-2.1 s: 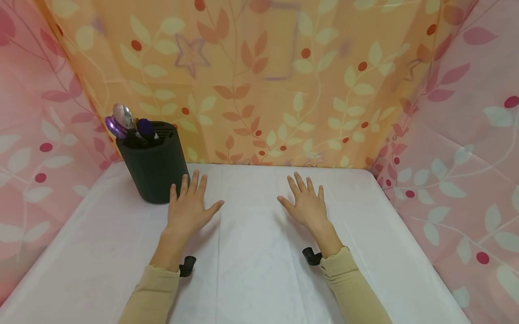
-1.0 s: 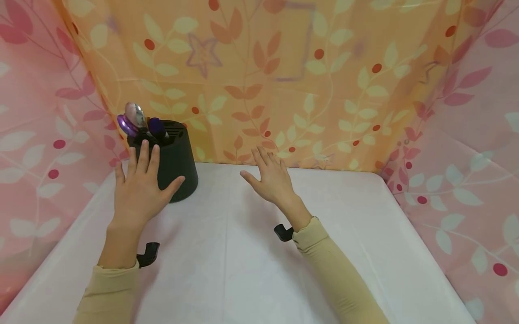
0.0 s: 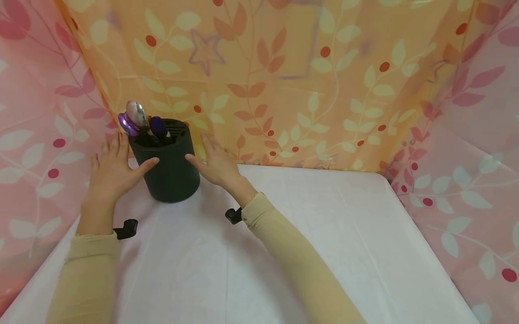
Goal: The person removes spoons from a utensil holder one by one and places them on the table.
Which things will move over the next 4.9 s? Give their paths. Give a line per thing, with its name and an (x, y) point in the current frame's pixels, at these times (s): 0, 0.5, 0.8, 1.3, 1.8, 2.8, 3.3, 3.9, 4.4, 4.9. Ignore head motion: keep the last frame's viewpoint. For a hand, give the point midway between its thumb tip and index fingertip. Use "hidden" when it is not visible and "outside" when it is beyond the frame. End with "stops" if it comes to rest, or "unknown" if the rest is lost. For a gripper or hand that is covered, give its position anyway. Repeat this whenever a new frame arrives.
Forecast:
dark green utensil holder: (168, 165) (167, 164) (167, 164) (167, 165) (172, 166) (204, 176) (227, 181) (258, 185) stops
left hand: (135, 144) (135, 142) (138, 141) (139, 142) (145, 144) (178, 154) (206, 160) (239, 167) (245, 168) (236, 160)
right hand: (191, 142) (176, 140) (178, 139) (178, 139) (184, 141) (219, 151) (246, 158) (279, 164) (285, 163) (282, 156)

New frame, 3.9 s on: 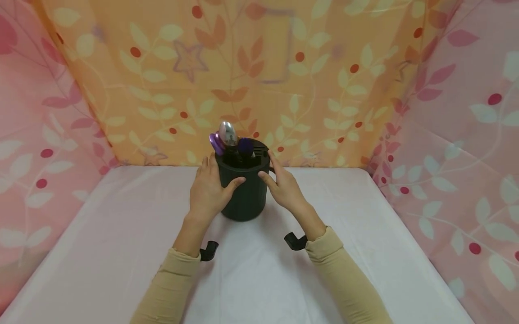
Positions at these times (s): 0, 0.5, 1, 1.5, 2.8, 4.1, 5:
purple spoon with ornate handle: (217, 144) (217, 144) (217, 144) (217, 144) (222, 145) (200, 128) (160, 126)
left hand: (225, 166) (231, 166) (221, 159) (212, 140) (216, 139) (183, 117) (127, 113)

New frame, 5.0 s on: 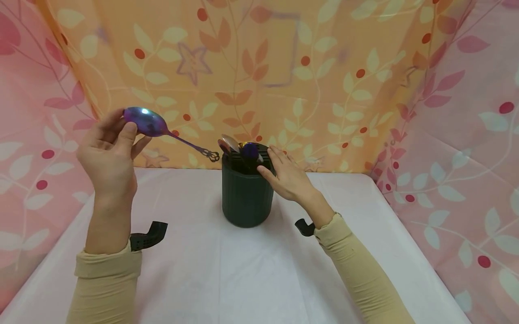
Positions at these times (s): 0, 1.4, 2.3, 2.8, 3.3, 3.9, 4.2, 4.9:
purple spoon with ornate handle: (162, 130) (118, 178) (96, 208) (98, 213) (101, 217) (98, 219) stops
left hand: (128, 115) (111, 152) (99, 185) unknown

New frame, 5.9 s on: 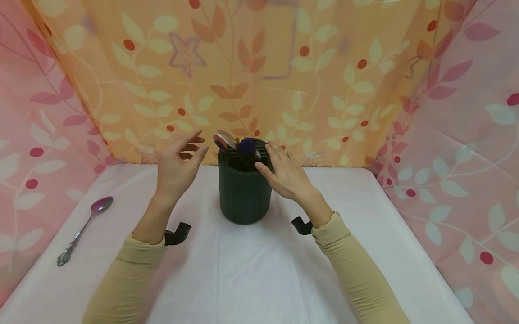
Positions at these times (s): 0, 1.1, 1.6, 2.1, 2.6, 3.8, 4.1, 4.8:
purple spoon with slim plain handle: (220, 142) (221, 144) (219, 142) (213, 135) (199, 129) (145, 132) (140, 148) (118, 191)
left hand: (202, 139) (217, 138) (215, 137) (205, 130) (186, 120) (117, 118) (114, 132) (106, 166)

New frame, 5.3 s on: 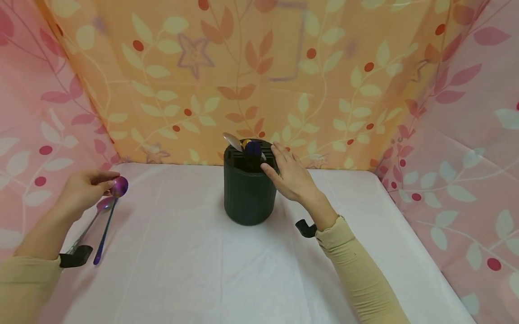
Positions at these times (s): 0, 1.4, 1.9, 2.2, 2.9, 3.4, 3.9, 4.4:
purple spoon with slim plain handle: (113, 210) (118, 227) (118, 229) (117, 229) (114, 233) stops
left hand: (111, 180) (122, 196) (120, 197) (119, 199) (123, 199) (131, 184) (149, 160) (180, 145)

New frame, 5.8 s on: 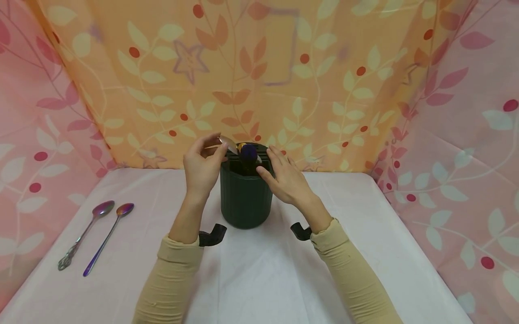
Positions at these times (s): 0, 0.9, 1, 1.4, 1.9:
silver spoon with dark patterned handle: (230, 145) (233, 145) (233, 145) (230, 142) (215, 135)
left hand: (222, 139) (224, 140) (223, 140) (217, 134) (193, 123)

